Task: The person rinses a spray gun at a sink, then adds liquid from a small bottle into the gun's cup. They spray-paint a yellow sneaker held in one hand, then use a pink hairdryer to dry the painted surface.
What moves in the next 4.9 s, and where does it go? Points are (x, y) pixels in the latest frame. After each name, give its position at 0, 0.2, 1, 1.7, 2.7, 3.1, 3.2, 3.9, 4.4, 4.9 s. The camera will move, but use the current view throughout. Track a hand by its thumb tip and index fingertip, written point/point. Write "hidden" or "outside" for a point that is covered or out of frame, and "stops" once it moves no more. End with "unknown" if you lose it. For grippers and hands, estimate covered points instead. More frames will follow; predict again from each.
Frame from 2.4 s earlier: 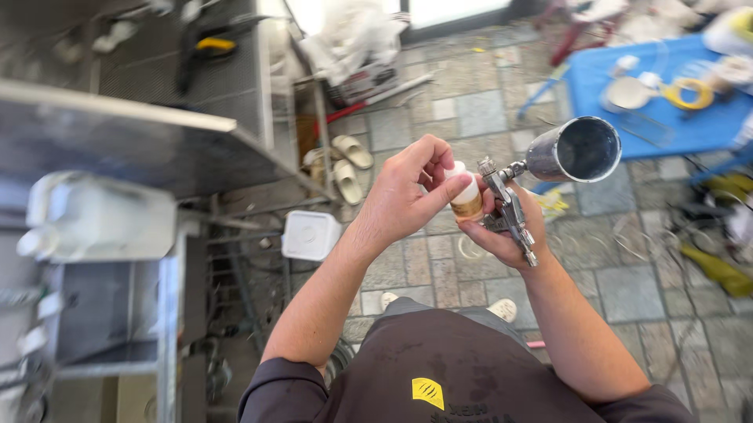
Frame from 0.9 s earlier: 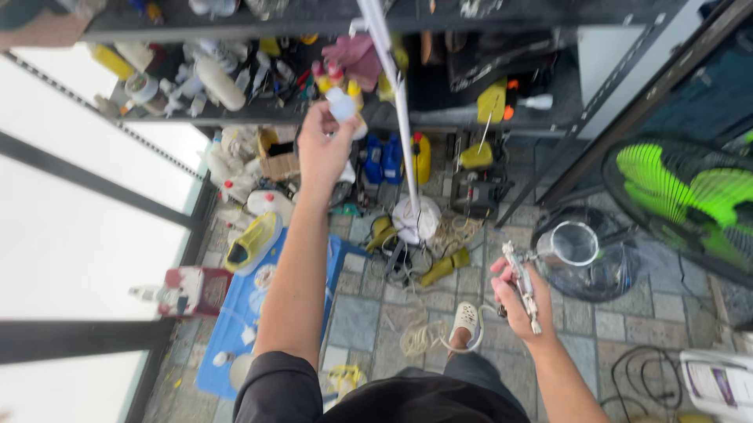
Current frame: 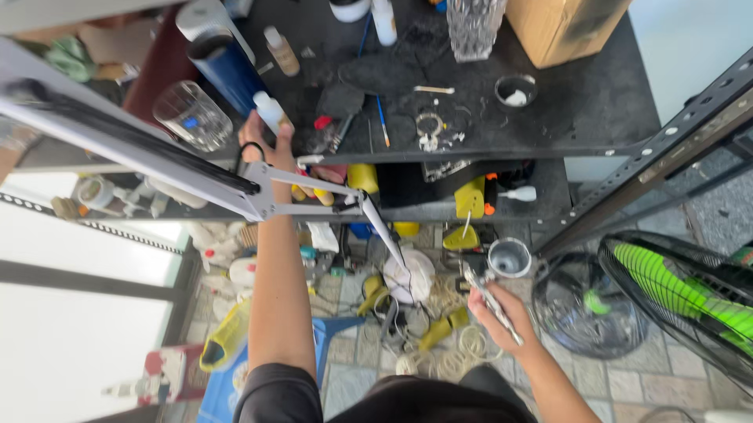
metal spray gun with cup: (497, 288) (511, 281) (549, 280) (508, 260) (486, 287) (490, 301) (489, 304) outside outside outside
small white bottle with gold label: (273, 114) (287, 105) (287, 105) (287, 105) hidden hidden hidden hidden hidden hidden
small translucent flip-cap bottle with gold label: (384, 21) (384, 21) (377, 32) (437, 246) (423, 301) (430, 321) (432, 328) outside outside outside
left hand: (278, 126)/(257, 114) (269, 209)/(280, 210) (370, 18)/(360, 17) (429, 245)/(425, 222) (405, 275)/(409, 282) (405, 295)/(414, 293) (401, 309)/(410, 296) outside outside unknown
right hand: (476, 304)/(476, 305) (489, 297)/(489, 297) (526, 299)/(529, 298) (464, 300)/(475, 283) (428, 323)/(447, 307) (438, 344)/(446, 317) (441, 353)/(456, 331) outside outside outside

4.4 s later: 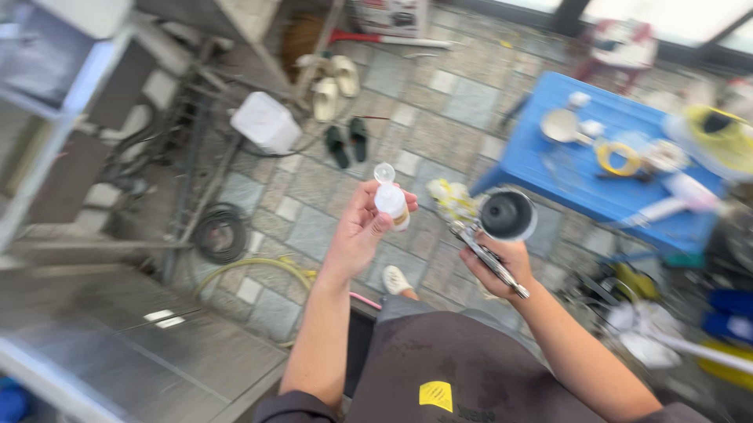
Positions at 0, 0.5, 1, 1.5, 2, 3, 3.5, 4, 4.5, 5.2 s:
metal spray gun with cup: (494, 240) (310, 165) (203, 62) outside outside outside outside outside outside outside
small translucent flip-cap bottle with gold label: (392, 203) (191, 212) (167, 157) (89, 88) (85, 36) (118, 10) (120, 11) (117, 18) (113, 31) (69, 16)
left hand: (389, 219)/(397, 190) (190, 220)/(198, 197) (184, 147)/(175, 145) (104, 74)/(93, 75) (103, 26)/(96, 26) (137, 5)/(127, 3) (138, 3)/(129, 5) (133, 7)/(127, 11) (129, 21)/(122, 24) (83, 18)/(65, 8)
right hand: (469, 256)/(474, 250) (294, 185)/(293, 180) (199, 89)/(199, 92) outside outside outside outside outside outside outside

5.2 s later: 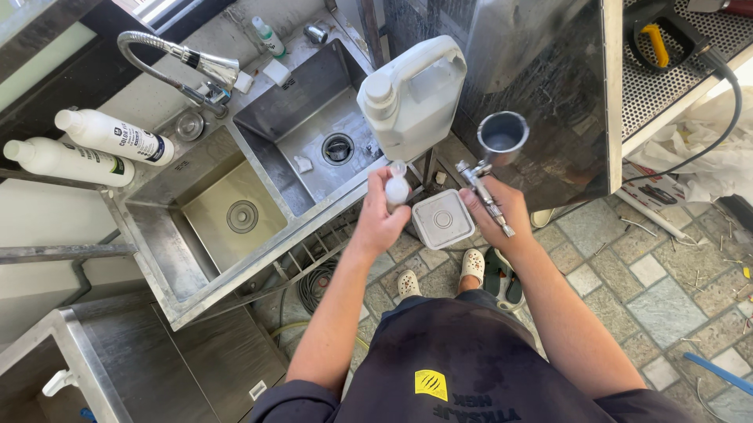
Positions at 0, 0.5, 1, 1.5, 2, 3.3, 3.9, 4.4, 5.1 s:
metal spray gun with cup: (489, 174) (464, 207) (465, 212) (467, 215) (468, 220) (464, 222) (468, 229) stops
small translucent flip-cap bottle with gold label: (397, 190) (428, 170) (439, 179) (444, 183) (443, 188) (443, 189) (447, 195) (443, 193) (438, 186)
left hand: (410, 203)/(399, 179) (423, 187)/(427, 149) (432, 196)/(439, 165) (434, 199)/(446, 174) (436, 206)/(444, 182) (433, 205)/(445, 182) (434, 207)/(448, 186) (430, 208)/(443, 185) (434, 206)/(433, 172)
right hand: (462, 194)/(472, 204) (445, 225)/(456, 228) (446, 230)/(456, 232) (446, 234)/(455, 234) (448, 237)/(455, 234) (444, 239)/(451, 238) (448, 243)/(456, 242) stops

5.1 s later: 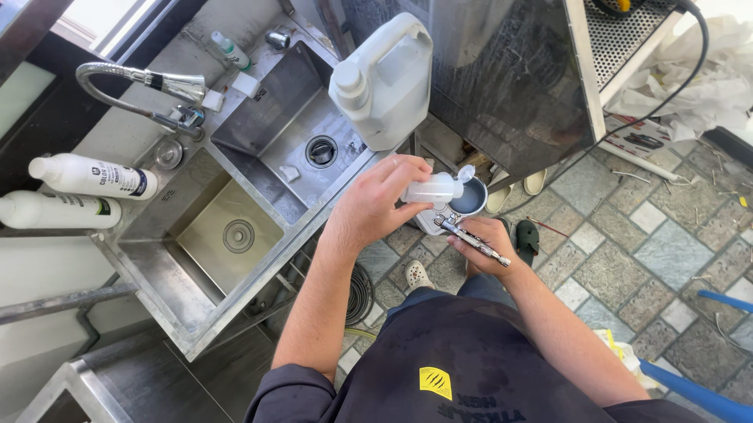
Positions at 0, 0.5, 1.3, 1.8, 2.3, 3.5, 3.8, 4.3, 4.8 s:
metal spray gun with cup: (469, 223) (507, 222) (604, 209) (613, 191) (543, 171) (477, 173) (480, 171) (471, 167) (462, 160)
small translucent flip-cap bottle with gold label: (432, 188) (451, 173) (547, 83) (473, 58) (481, 70) hidden hidden hidden hidden
left hand: (432, 207)/(424, 175) (450, 188)/(455, 168) (549, 91)/(553, 59) (474, 63)/(484, 49) (501, 139)/(503, 116) (385, 194)/(386, 188) (410, 199)/(415, 187) (456, 221)/(459, 217) (455, 217)/(453, 210)
right hand: (451, 241)/(459, 237) (480, 236)/(483, 232) (578, 209)/(581, 204) (580, 194)/(587, 188) (515, 186)/(519, 184) (449, 191)/(453, 191) (454, 196)/(453, 196) (446, 190)/(444, 195) (439, 182)/(438, 189)

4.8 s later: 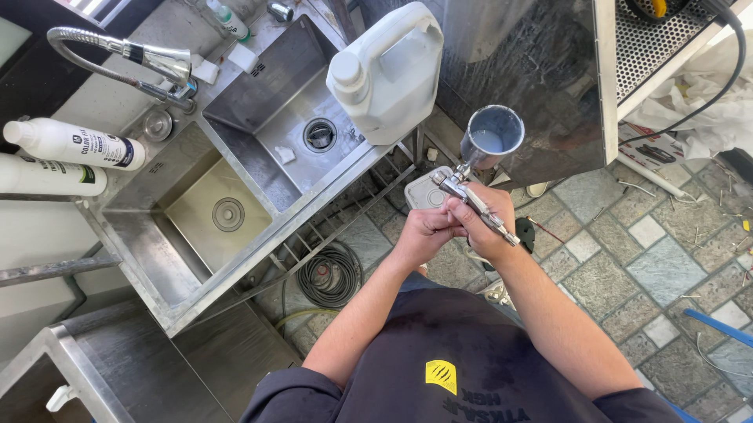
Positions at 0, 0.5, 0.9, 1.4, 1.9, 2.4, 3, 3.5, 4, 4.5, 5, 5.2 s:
metal spray gun with cup: (480, 179) (491, 179) (484, 177) (492, 173) (493, 182) (467, 214) (465, 219) (474, 214) (489, 224) (557, 249) (617, 272) (644, 282)
left hand: (464, 233)/(463, 225) (464, 226)/(468, 217) (463, 229)/(465, 219) (471, 228)/(475, 217) (450, 206)/(455, 193) (297, 95)/(368, 68) (304, 102)/(380, 71) (303, 102)/(381, 71) (326, 99)/(397, 74) (469, 174)/(474, 186) (505, 103)/(470, 72) (486, 100)/(482, 81)
right hand: (453, 202)/(450, 208) (457, 194)/(458, 196) (452, 197)/(452, 202) (461, 193)/(458, 200) (460, 199)/(466, 205) (446, 242)/(453, 243) (445, 247)/(453, 242) (451, 243)/(458, 240) (457, 240)/(468, 239) (516, 252)/(525, 245) (575, 267)/(587, 264) (603, 273)/(611, 274)

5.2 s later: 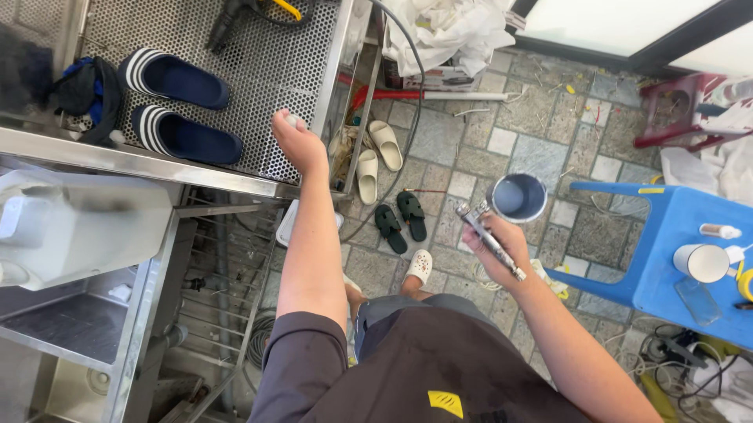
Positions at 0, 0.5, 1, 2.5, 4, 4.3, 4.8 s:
metal spray gun with cup: (499, 223) (466, 201) (446, 219) (430, 278) (425, 267) (433, 268) (461, 278)
small translucent flip-cap bottle with gold label: (293, 121) (379, 198) (399, 293) outside (380, 383) (399, 346) (340, 247)
left hand: (300, 124)/(284, 110) (376, 183)/(375, 159) (402, 239)/(404, 220) (388, 281)/(400, 246) (384, 265)/(400, 232) (387, 254)/(401, 223) (333, 166)/(322, 113)
right hand: (465, 235)/(472, 231) (416, 230)/(440, 210) (397, 246)/(420, 231) (407, 299)/(419, 292) (399, 290)/(414, 286) (405, 287)/(421, 283) (428, 286)/(440, 287)

